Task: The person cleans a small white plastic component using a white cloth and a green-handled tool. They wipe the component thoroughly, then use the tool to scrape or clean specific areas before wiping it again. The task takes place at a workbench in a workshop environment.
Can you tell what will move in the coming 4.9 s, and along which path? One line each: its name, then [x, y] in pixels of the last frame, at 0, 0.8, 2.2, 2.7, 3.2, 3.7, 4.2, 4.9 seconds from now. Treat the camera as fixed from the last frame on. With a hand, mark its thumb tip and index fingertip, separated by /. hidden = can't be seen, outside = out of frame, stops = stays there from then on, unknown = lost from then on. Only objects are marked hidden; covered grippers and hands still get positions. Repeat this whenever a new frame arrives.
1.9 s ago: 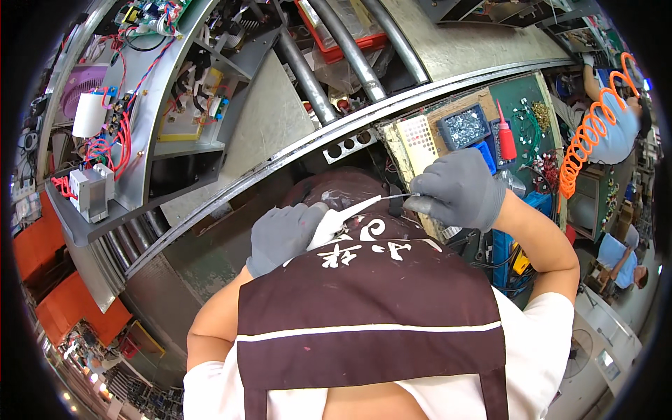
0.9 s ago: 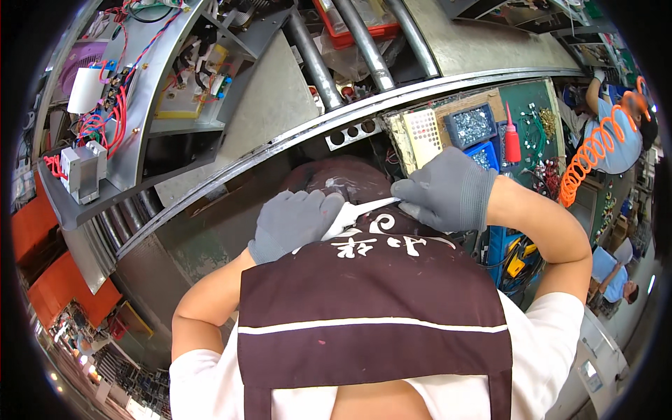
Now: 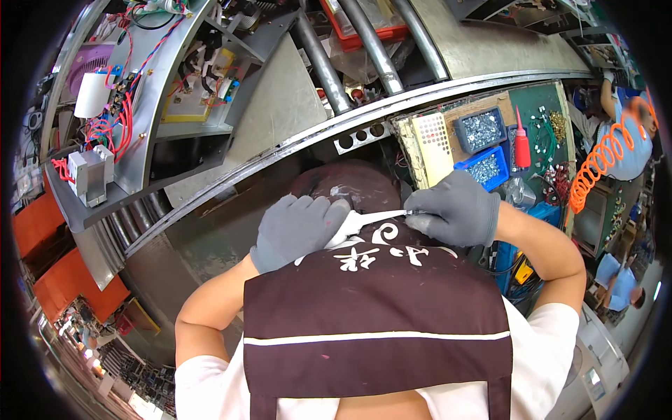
white plastic glue bottle: [342, 229] [348, 232] [335, 232] [335, 232] [325, 222] [331, 222] [334, 228] [338, 225]
white plastic nozzle cap: [379, 216] [385, 224] [373, 211] [371, 213] [362, 196] [368, 198] [372, 206] [376, 204]
small green-handled screwdriver: [412, 212] [416, 221] [416, 200] [420, 193] [425, 184] [426, 183] [413, 191] [405, 196]
left hand: [328, 214]/[335, 207] [330, 218]/[340, 209] [335, 232]/[337, 209] [333, 230]/[336, 210] [339, 227]/[337, 205] [344, 225]/[347, 208] [342, 229]/[340, 215] [345, 238]/[342, 208]
right hand: [414, 221]/[416, 213] [422, 229]/[419, 234] [426, 211]/[423, 204] [460, 202]/[462, 190] [447, 194]/[444, 176] [445, 192]/[443, 175] [428, 196]/[424, 188] [410, 204]/[421, 190]

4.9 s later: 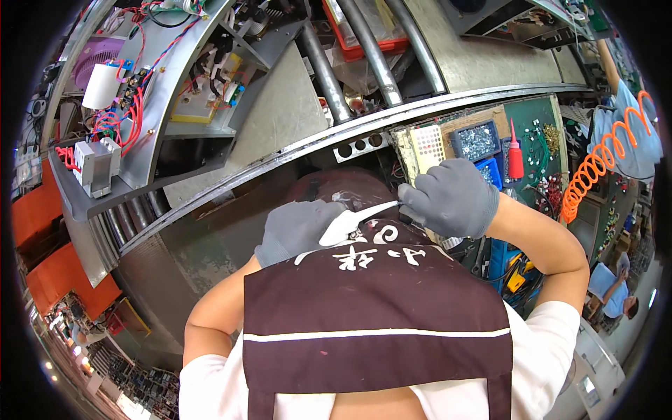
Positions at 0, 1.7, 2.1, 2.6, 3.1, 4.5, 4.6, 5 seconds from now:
white plastic glue bottle: [337, 230] [310, 210] [325, 198] [360, 182] [352, 202] [370, 145] [364, 144] [374, 116]
white plastic nozzle cap: [374, 210] [325, 164] [341, 144] [397, 152] [403, 151] [435, 92] [427, 90] [454, 74]
small green-handled screwdriver: [402, 203] [408, 142] [390, 153] [397, 166] [404, 173] [459, 116] [451, 113] [478, 112]
left hand: [343, 242]/[342, 213] [325, 214]/[325, 192] [347, 189]/[342, 165] [367, 209]/[362, 161] [342, 232]/[387, 197] [367, 182]/[400, 135] [361, 181]/[394, 130] [365, 171]/[398, 98]
right hand: [407, 210]/[417, 197] [410, 162]/[407, 152] [383, 156]/[378, 150] [365, 163]/[374, 155] [359, 184]/[363, 166] [434, 123]/[430, 74] [427, 117]/[425, 70] [414, 102]/[453, 30]

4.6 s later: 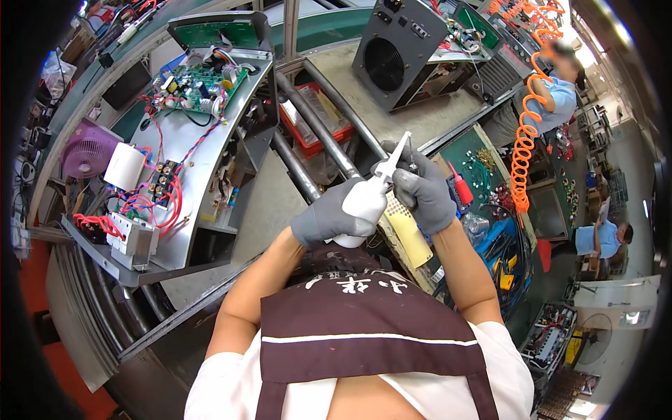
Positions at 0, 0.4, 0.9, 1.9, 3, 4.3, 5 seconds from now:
white plastic glue bottle: [362, 207] [367, 184] [390, 128] [396, 82] [363, 114] [421, 250] [441, 261]
white plastic nozzle cap: [393, 160] [409, 145] [444, 77] [445, 18] [396, 63] [458, 281] [458, 295]
small green-handled screwdriver: [411, 168] [427, 159] hidden hidden hidden [464, 286] [462, 300]
left hand: [370, 229]/[377, 193] [374, 217]/[378, 170] [395, 175]/[390, 110] [400, 124]/[375, 61] [372, 131]/[346, 80] [421, 259]/[424, 241] [439, 267]/[443, 249]
right hand: [399, 174]/[387, 148] [398, 165]/[403, 121] [446, 108]/[441, 42] [440, 47]/outside [398, 71]/[393, 51] [465, 280]/[454, 274] [464, 295]/[454, 288]

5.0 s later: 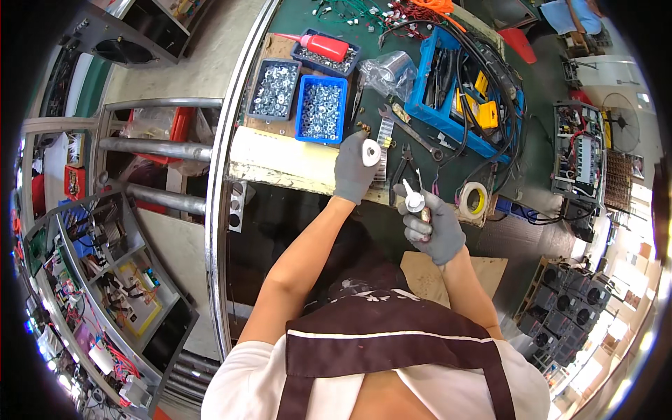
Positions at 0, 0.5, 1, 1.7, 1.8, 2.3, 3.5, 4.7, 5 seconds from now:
white plastic nozzle cap: [414, 197] [315, 250] [247, 417] outside outside outside stops
small green-handled screwdriver: [424, 203] [335, 255] [246, 414] outside outside outside outside stops
left hand: [377, 157]/[364, 135] [305, 285]/[286, 249] outside/[229, 414] outside outside outside stops
right hand: [423, 193]/[402, 190] [321, 239]/[308, 251] [233, 410]/[241, 414] outside outside outside outside stops

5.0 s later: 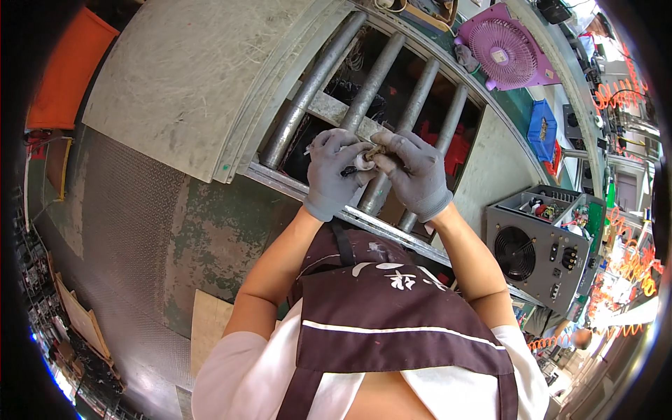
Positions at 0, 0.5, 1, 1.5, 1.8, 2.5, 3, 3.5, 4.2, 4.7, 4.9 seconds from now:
white plastic nozzle cap: [363, 162] [370, 160] [369, 156] [365, 158] [361, 160] [356, 157] [369, 149] [368, 160] [374, 155] [374, 156] [381, 156]
small green-handled screwdriver: [375, 151] [390, 142] [388, 150] [374, 154] [369, 153] [365, 155] [389, 151] [379, 153] [384, 149] [384, 149] [393, 151]
left hand: [374, 174]/[368, 146] [380, 172]/[373, 143] [379, 171]/[374, 142] [372, 171]/[369, 143] [369, 172]/[365, 143] [362, 168]/[361, 141] [379, 164]/[373, 138] [374, 172]/[373, 141] [381, 166]/[380, 138] [381, 167]/[381, 138] [388, 167]/[388, 137]
right hand: [379, 158]/[379, 139] [396, 150]/[394, 129] [395, 158]/[395, 137] [378, 163]/[375, 146] [374, 163]/[370, 146] [367, 162]/[365, 148] [391, 160]/[389, 145] [382, 162]/[381, 148] [389, 158]/[388, 143] [385, 160]/[384, 147] [395, 162]/[394, 147]

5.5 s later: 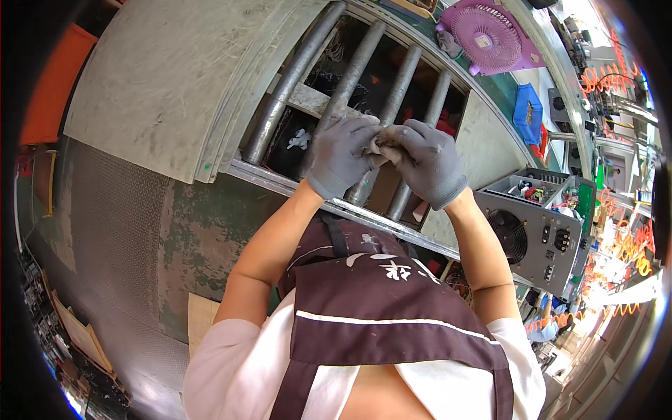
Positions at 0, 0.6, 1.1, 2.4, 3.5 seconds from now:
white plastic nozzle cap: [373, 147] [380, 145] [375, 148] [381, 145] [349, 121]
small green-handled screwdriver: [385, 141] [399, 140] [388, 140] [424, 134] [478, 136]
white dried glue plug: hidden hidden hidden [401, 141] [446, 132]
left hand: [383, 159]/[381, 127] [389, 156]/[387, 128] [385, 159]/[383, 130] [385, 158]/[384, 132] [353, 112]/[357, 109]
right hand: [389, 151]/[387, 137] [400, 149]/[400, 133] [388, 151]/[389, 139] [421, 142]/[421, 128] [476, 140]/[473, 125]

